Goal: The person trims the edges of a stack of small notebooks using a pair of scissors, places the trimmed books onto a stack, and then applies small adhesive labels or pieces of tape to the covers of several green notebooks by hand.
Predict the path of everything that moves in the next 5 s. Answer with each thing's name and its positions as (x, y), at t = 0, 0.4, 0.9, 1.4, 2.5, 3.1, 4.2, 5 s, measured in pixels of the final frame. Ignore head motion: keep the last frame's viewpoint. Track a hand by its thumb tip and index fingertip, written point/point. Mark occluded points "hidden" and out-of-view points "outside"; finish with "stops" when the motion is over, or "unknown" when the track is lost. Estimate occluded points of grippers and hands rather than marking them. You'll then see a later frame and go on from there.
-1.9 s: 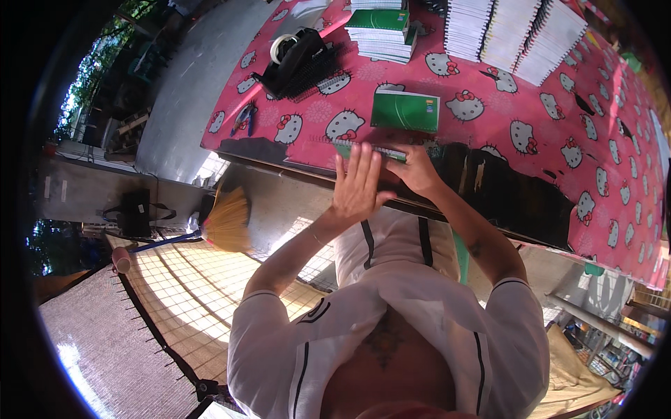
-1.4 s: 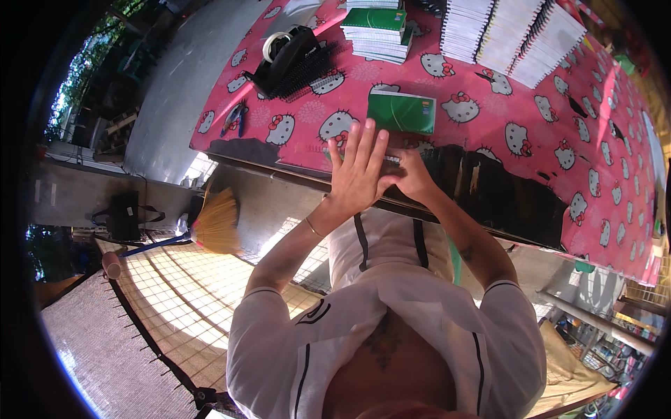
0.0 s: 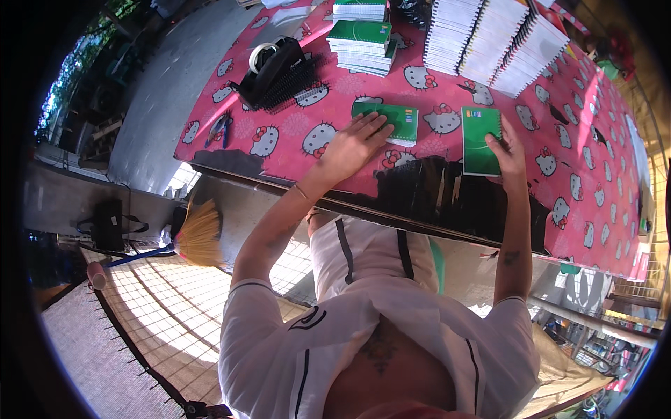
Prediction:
small green notebook: (388, 122) (399, 161) (374, 167) (375, 166) (369, 174) (370, 173) (387, 178) (388, 176)
left hand: (382, 146)/(392, 128) (378, 143)/(383, 131) (318, 115)/(316, 105) (325, 165)/(326, 153) (360, 188)/(336, 149) (378, 209)/(356, 165) (380, 175)/(382, 163) (381, 181)/(384, 171)
right hand: (485, 142)/(494, 119) (408, 171)/(417, 141) (386, 173)/(383, 160) (388, 172)/(383, 160) (379, 176)/(373, 163) (378, 177)/(372, 164) (386, 182)/(384, 163) (400, 175)/(404, 167)

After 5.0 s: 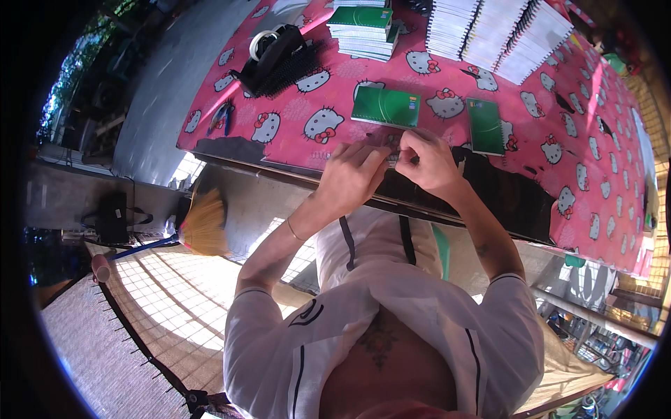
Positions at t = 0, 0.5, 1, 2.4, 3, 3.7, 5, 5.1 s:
small green notebook: (389, 159) (485, 119) (485, 125) stops
small green notebook: (386, 107) (389, 105) (411, 155) (389, 157) (386, 161) (378, 158) stops
left hand: (382, 165)/(385, 155) (370, 126)/(378, 110) (376, 151)/(392, 138) (346, 148)/(346, 135) (351, 158)/(351, 141) (357, 157)/(347, 125) (393, 190)/(380, 142) (395, 191)/(382, 144)
right hand: (402, 158)/(406, 150) (482, 146)/(482, 128) (430, 169)/(439, 136) (396, 164)/(393, 152) (395, 166)/(390, 155) (384, 161)/(379, 148) (381, 167)/(374, 150) (382, 167)/(376, 152)

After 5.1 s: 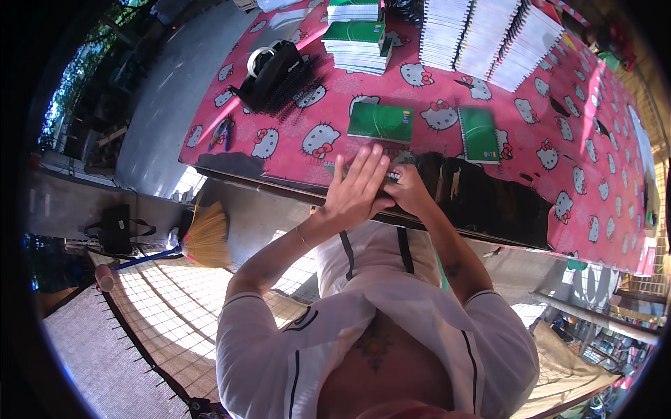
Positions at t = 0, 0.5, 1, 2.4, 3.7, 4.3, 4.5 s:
small green notebook: (374, 176) (388, 178) (388, 172) (481, 133) stops
small green notebook: (381, 122) (381, 122) (381, 122) (415, 164) (388, 166) (383, 178) (383, 174)
left hand: (391, 204)/(377, 159) (384, 179)/(384, 167) (381, 183)/(383, 170) (396, 146)/(403, 130) (342, 157)/(341, 144) (362, 184)/(346, 154) (354, 172)/(351, 152)
right hand: (378, 181)/(372, 166) (403, 181)/(401, 166) (402, 169)/(402, 163) (424, 167)/(428, 144) (394, 172)/(391, 159) (389, 178)/(385, 166) (392, 176)/(388, 165)

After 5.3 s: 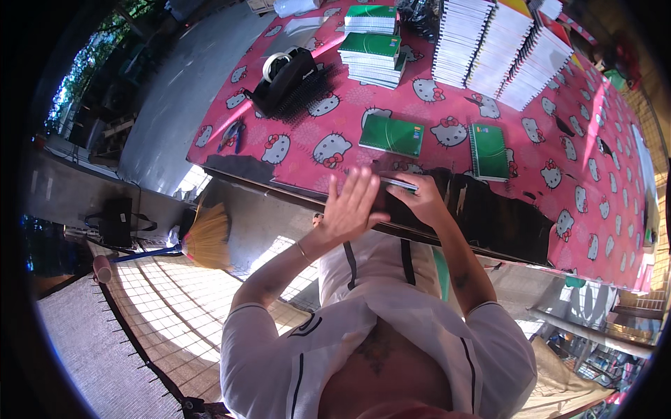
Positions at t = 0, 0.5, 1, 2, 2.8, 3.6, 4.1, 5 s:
small green notebook: (384, 184) (379, 179) (378, 179) (403, 183) (489, 148) stops
small green notebook: (391, 136) (391, 136) (391, 136) (391, 136) (396, 135) (401, 186) (405, 179) (409, 179)
left hand: (386, 208)/(367, 163) (394, 218)/(384, 175) (402, 224)/(397, 177) (400, 188)/(403, 177) (377, 159)/(389, 142) (332, 111)/(330, 103) (360, 176)/(361, 165) (393, 202)/(377, 161)
right hand: (391, 188)/(388, 174) (392, 189)/(389, 173) (392, 191)/(386, 175) (416, 182)/(419, 179) (479, 181)/(488, 157) (414, 188)/(425, 173) (412, 186)/(413, 176) (416, 182)/(416, 171)

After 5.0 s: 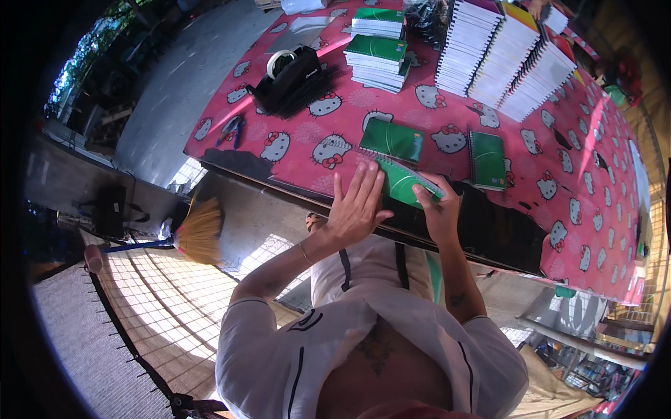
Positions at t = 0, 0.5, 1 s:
small green notebook: (407, 183) (399, 188) (392, 187)
right hand: (414, 187)/(414, 177) (404, 188)/(404, 175) (397, 195)/(395, 180)

